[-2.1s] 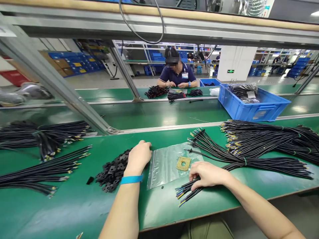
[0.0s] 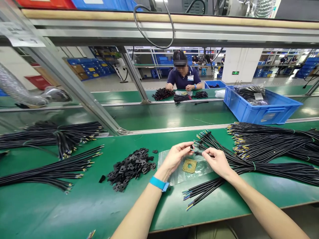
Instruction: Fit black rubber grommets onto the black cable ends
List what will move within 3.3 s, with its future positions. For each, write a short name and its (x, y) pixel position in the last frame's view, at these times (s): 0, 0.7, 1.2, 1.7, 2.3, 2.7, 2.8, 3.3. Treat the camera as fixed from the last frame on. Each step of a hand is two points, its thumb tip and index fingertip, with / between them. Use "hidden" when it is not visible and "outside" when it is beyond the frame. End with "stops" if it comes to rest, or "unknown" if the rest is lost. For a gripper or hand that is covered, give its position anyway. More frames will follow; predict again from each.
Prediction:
black rubber grommet: (192, 147) (191, 148) (191, 148) (196, 152) (200, 154) (201, 154) (201, 154) (199, 152)
left hand: (192, 148)/(193, 143) (190, 148)/(193, 143) (191, 149)/(193, 143) (196, 153)/(199, 148) (199, 155)/(202, 144) (201, 156)/(204, 145) (200, 155)/(203, 143) (201, 156)/(200, 142)

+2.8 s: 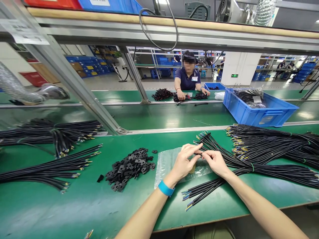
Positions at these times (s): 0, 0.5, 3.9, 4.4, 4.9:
right hand: (202, 154)/(201, 160) (202, 155)/(199, 158) (198, 162)/(193, 161) (200, 165)/(196, 167) (200, 165)/(198, 168)

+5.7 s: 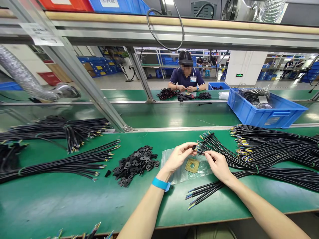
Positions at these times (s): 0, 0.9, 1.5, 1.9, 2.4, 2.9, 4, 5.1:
black rubber grommet: (194, 147) (200, 154) (204, 159) (202, 155) (204, 158) (203, 153) hidden hidden
left hand: (194, 149)/(197, 145) (200, 157)/(202, 153) (204, 159)/(209, 156) (201, 154)/(201, 144) (204, 159)/(203, 143) (202, 156)/(200, 143) (164, 146)/(163, 145) (156, 153)/(159, 153)
right hand: (206, 155)/(202, 155) (205, 157)/(202, 158) (205, 156)/(204, 165) (205, 156)/(202, 159) (203, 155)/(203, 166) (205, 156)/(203, 158) (210, 149)/(210, 146) (203, 161)/(200, 162)

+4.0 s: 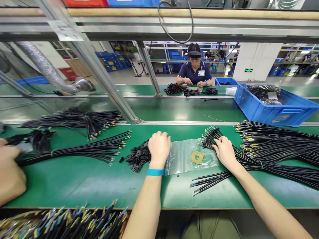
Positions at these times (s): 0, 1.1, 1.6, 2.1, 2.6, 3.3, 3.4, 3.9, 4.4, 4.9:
black rubber grommet: hidden hidden (167, 138) (202, 144) (200, 144) (199, 143) (199, 144) (204, 150) (207, 147) (207, 148)
left hand: (170, 138)/(169, 137) (163, 145)/(166, 145) (167, 138)/(167, 137) (202, 146)/(202, 140) (201, 145)/(202, 140) (199, 146)/(200, 137) (199, 146)/(200, 137) (202, 151)/(205, 139) (205, 149)/(207, 136) (207, 149)/(207, 149)
right hand: (214, 144)/(214, 141) (207, 155)/(204, 156) (208, 155)/(206, 157) (209, 149)/(206, 150) (209, 149)/(206, 150) (209, 149)/(206, 151) (209, 149)/(207, 150) (209, 150)/(208, 155) (209, 148)/(207, 151) (210, 149)/(208, 151)

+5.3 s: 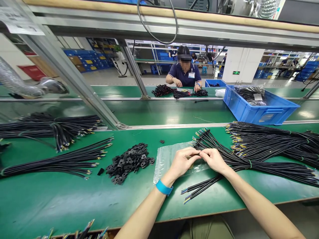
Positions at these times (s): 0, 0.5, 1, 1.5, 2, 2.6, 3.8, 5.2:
black rubber grommet: (162, 141) (162, 141) (162, 140) (163, 139) (173, 142) (190, 146) (195, 151) (198, 147)
left hand: (201, 157)/(202, 156) (163, 142)/(166, 140) (163, 141)/(164, 142) (165, 140)/(164, 138) (171, 138)/(172, 138) (190, 147)/(192, 144) (197, 154)/(197, 151) (189, 147)/(187, 134)
right hand: (200, 153)/(200, 161) (205, 145)/(205, 140) (197, 189)/(199, 186) (198, 160)/(193, 159) (198, 159)/(196, 161) (202, 149)/(200, 153) (199, 154)/(198, 156) (203, 148)/(202, 148)

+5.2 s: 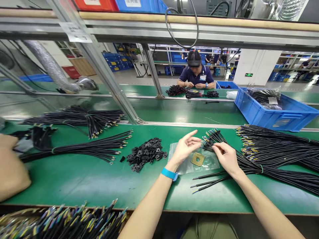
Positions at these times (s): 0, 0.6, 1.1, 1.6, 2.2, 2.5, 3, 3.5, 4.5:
black rubber grommet: hidden hidden hidden hidden (169, 141) (171, 135) (198, 142) stops
left hand: (200, 144)/(198, 132) (161, 144)/(161, 145) (160, 144)/(162, 144) (166, 141)/(168, 139) (170, 142)/(169, 138) (172, 137)/(173, 135) (201, 146)/(201, 140) (199, 145)/(202, 141) (199, 143)/(199, 139)
right hand: (214, 147)/(212, 147) (204, 178)/(206, 176) (207, 156)/(205, 157) (208, 158)/(205, 158) (208, 154)/(206, 155) (209, 152)/(206, 155) (210, 150)/(207, 155) (211, 150)/(207, 152) (209, 149)/(206, 152)

